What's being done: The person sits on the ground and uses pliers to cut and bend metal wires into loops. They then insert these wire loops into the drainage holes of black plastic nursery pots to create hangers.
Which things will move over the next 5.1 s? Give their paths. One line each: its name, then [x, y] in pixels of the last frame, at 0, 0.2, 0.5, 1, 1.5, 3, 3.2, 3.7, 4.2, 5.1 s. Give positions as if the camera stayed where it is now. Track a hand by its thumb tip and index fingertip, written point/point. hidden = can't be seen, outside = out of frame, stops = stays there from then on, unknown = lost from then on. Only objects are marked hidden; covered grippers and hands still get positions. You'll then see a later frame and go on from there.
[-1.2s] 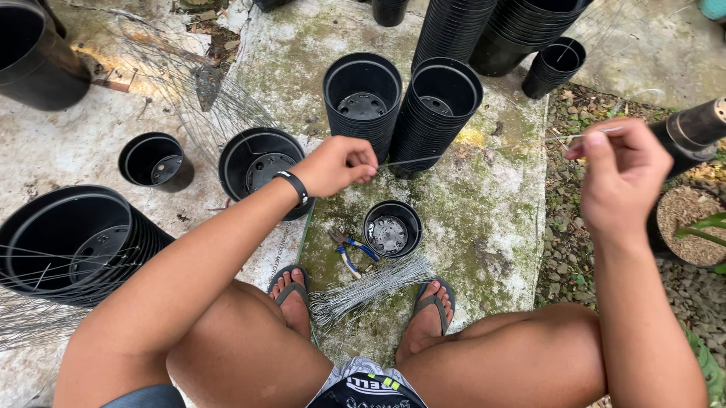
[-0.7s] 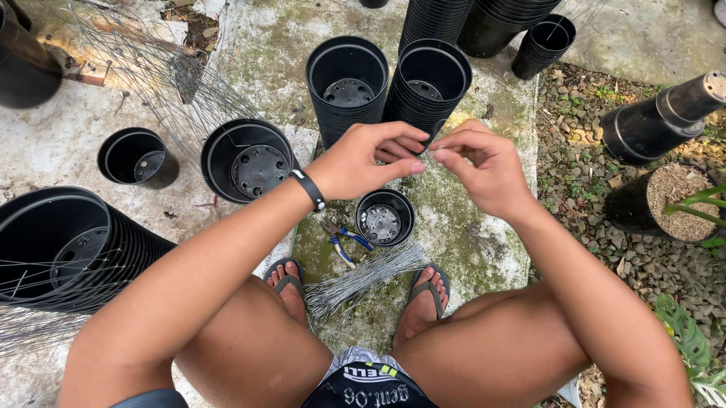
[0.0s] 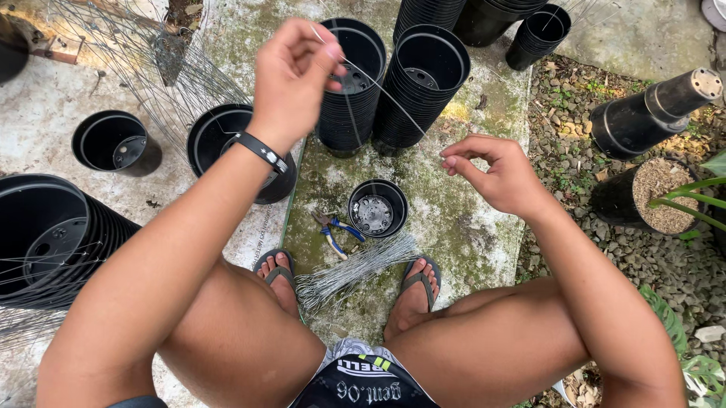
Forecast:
bent thin wire hanger: [361, 74] [352, 73] [350, 75] [350, 73] [347, 73] [460, 67] [429, 77] [433, 72] [437, 84] [426, 85]
small black plastic pot: [377, 209] [377, 209] [377, 209] [377, 209] [377, 209] [377, 209] [383, 205] [397, 195] [377, 191] [375, 190]
left hand: [336, 51]/[333, 48] [308, 37]/[305, 34] [311, 46]/[309, 43] [314, 46]/[313, 45] [310, 45]/[308, 43] [362, 225]/[363, 218] [417, 219]/[399, 206] [402, 193]/[400, 186] [387, 217]/[395, 210] [392, 214]/[389, 215]
right hand: [450, 163]/[444, 156] [462, 167]/[456, 158] [472, 161]/[469, 154] [477, 156]/[471, 151] [473, 163]/[467, 157] [530, 142]/[533, 134] [522, 145]/[524, 137] [521, 142]/[523, 136] [522, 145]/[524, 139] [515, 145]/[516, 140]

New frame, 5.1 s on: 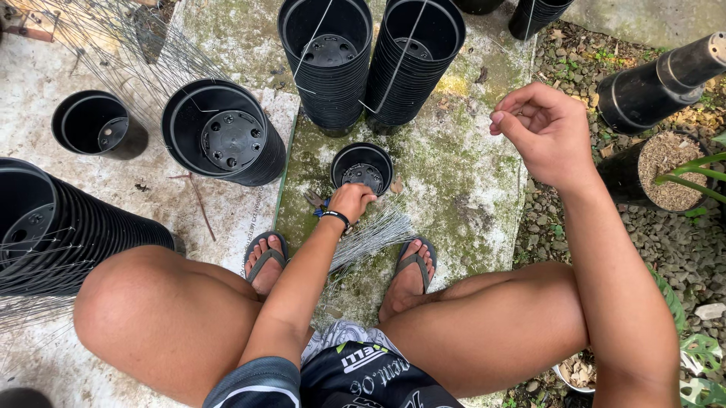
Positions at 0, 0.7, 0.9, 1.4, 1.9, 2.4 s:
small black plastic pot: [362, 169] [351, 159] [352, 160] [393, 169] [355, 176] [361, 174]
left hand: [379, 193]/[377, 194] [370, 169]/[367, 173] [375, 169]/[370, 171] [356, 149]/[369, 153] [329, 151]/[314, 146] [375, 197]/[347, 140]

